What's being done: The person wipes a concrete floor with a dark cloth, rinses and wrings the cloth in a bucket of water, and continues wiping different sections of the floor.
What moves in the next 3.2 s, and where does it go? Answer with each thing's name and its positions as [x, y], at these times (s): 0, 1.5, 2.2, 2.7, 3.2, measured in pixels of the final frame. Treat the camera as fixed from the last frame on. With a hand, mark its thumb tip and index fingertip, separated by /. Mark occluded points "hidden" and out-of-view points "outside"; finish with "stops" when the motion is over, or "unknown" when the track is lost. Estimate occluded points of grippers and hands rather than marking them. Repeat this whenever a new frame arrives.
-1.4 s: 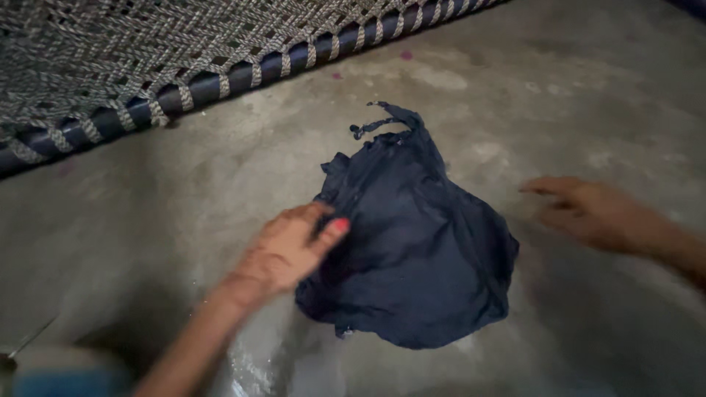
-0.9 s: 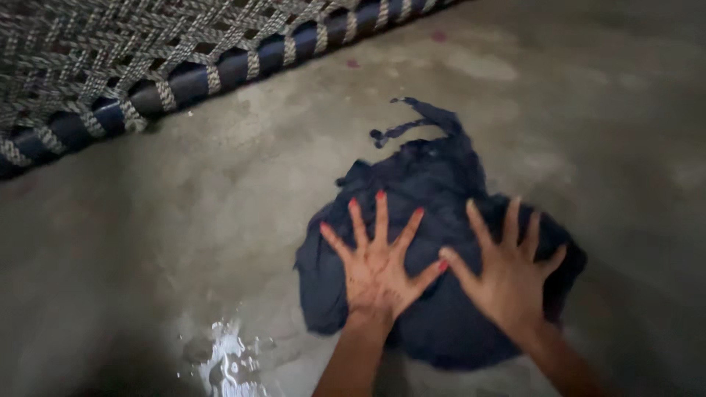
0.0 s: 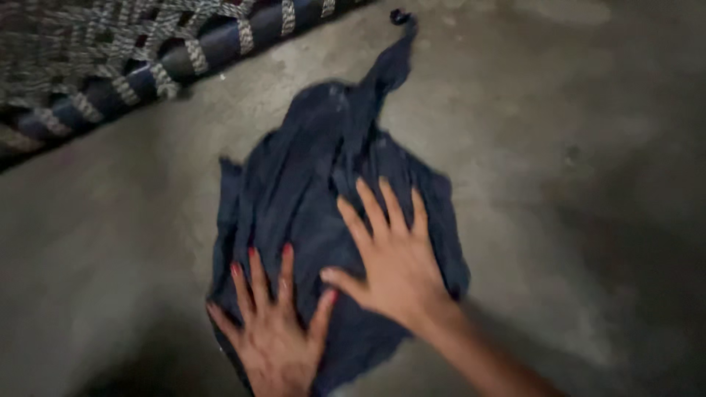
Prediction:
dark navy cloth: [329, 226] [344, 267] outside [469, 247] outside
left hand: [334, 293]/[287, 247] [260, 231]/[240, 209] [374, 242]/[338, 205] [362, 248]/[348, 215] [391, 242]/[369, 208]
right hand: [328, 272]/[347, 199] [322, 304]/[307, 259] outside [456, 288]/[450, 238] outside

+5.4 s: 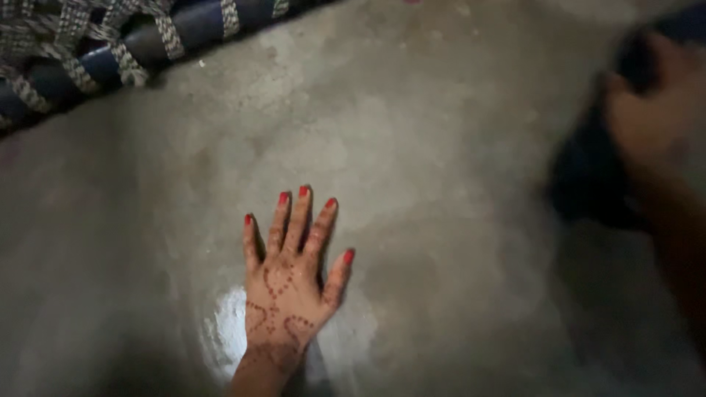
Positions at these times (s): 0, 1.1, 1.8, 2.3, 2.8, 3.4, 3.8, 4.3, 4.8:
dark navy cloth: hidden [388, 117] [320, 355] [373, 326] [582, 226] outside [499, 262] outside [446, 284]
left hand: [349, 252]/[330, 198] [261, 257]/[232, 202] [175, 223]/[176, 197] [210, 234]/[208, 208] [327, 263]/[301, 222] [336, 270]/[324, 231] [338, 275]/[320, 231] [355, 272]/[322, 226] [352, 270]/[332, 225]

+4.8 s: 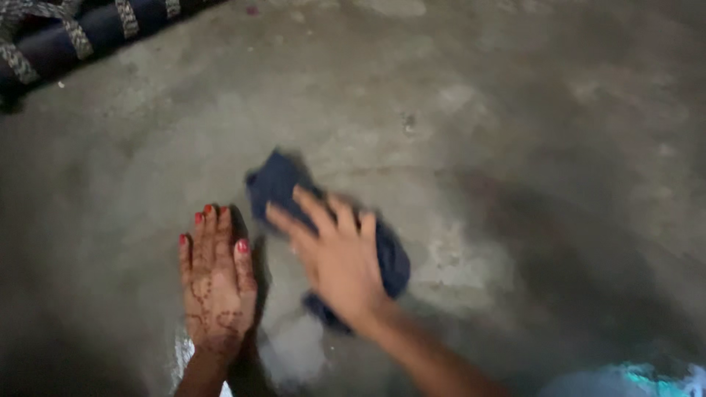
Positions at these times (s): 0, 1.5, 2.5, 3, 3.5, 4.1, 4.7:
dark navy cloth: [329, 240] [406, 141] [181, 281] [357, 224] [163, 171] [382, 386] [315, 130]
left hand: [245, 246]/[223, 209] [303, 187]/[296, 163] outside [19, 229]/[72, 218] outside [82, 242]/[89, 231] [212, 256]/[166, 226]
right hand: [305, 242]/[284, 202] [387, 144]/[372, 105] [160, 291]/[121, 267] [336, 219]/[331, 172] [119, 183]/[86, 142] outside [279, 135]/[267, 90]

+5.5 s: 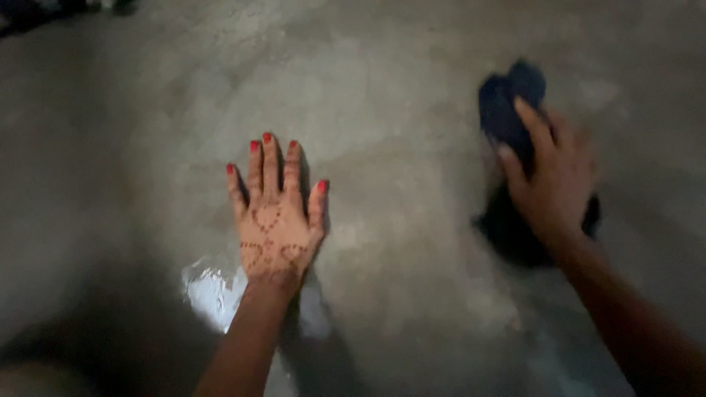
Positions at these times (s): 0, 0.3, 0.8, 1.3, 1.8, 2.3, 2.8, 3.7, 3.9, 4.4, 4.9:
dark navy cloth: [529, 168] [333, 175] [410, 70] [492, 214] [447, 155] [538, 258] [408, 374] hidden hidden [68, 314] outside
left hand: [322, 183]/[289, 143] [270, 170]/[236, 136] [251, 162]/[217, 136] [261, 157]/[219, 131] [278, 164]/[258, 138] [272, 157]/[240, 133] [236, 111]/[239, 110] unknown
right hand: [500, 153]/[519, 106] [310, 174]/[317, 118] [381, 54]/[390, 11] [469, 207]/[487, 172] [424, 145]/[436, 105] [525, 242]/[554, 206] outside unknown

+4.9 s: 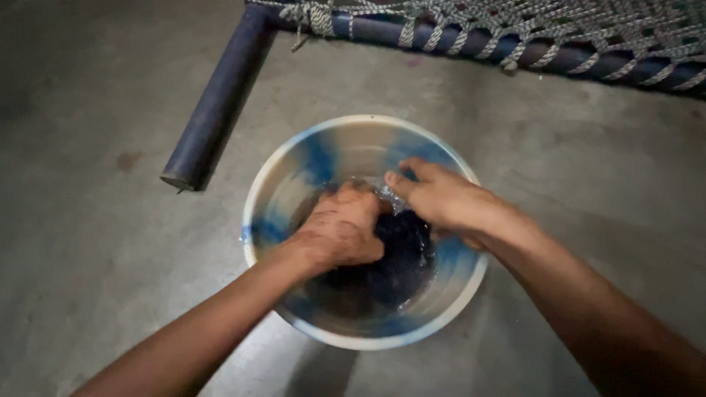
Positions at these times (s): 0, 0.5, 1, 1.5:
dark navy cloth: [388, 243] [364, 187] [390, 214] [357, 215]
left hand: [371, 234]/[384, 198] [352, 138]/[357, 124] [330, 152]/[373, 171] [358, 169]/[330, 163]
right hand: [390, 182]/[402, 175] [384, 152]/[340, 186] [401, 153]/[364, 175] [414, 168]/[363, 209]

